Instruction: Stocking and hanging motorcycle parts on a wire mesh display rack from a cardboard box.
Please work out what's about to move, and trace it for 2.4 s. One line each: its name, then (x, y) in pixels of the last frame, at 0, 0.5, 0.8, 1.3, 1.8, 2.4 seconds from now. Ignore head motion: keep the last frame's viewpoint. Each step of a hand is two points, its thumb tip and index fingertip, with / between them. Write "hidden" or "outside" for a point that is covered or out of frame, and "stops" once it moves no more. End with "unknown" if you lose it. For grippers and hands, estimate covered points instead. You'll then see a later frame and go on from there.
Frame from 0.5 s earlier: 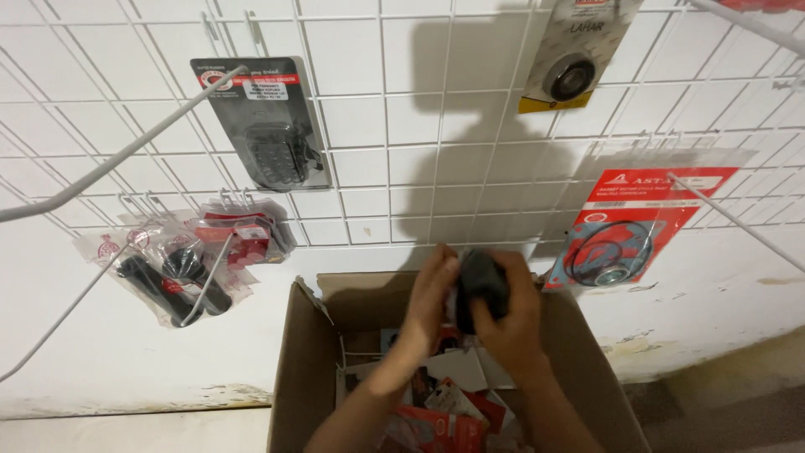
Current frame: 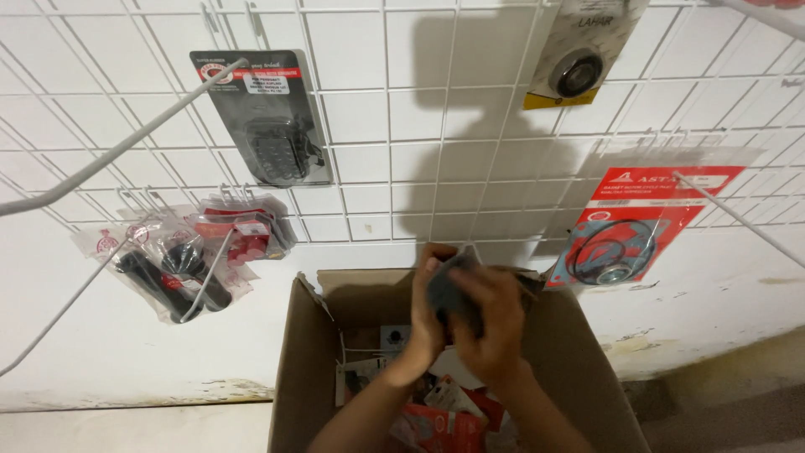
dark grey cleaning cloth: (458, 294) (450, 304) (469, 279) (477, 269) (477, 278) (459, 294)
small red plastic part packet: (460, 272) (458, 282) (453, 309) (445, 314) (451, 320) (446, 289)
left hand: (427, 262)/(453, 258) (439, 254)/(448, 267) (431, 250)/(454, 244) (439, 258)/(441, 270) (431, 265)/(448, 251) (430, 265)/(438, 282)
right hand: (464, 296)/(470, 266) (450, 324)/(435, 300) (478, 302)/(459, 272) (474, 306)/(448, 293) (495, 298)/(474, 275) (463, 336)/(429, 324)

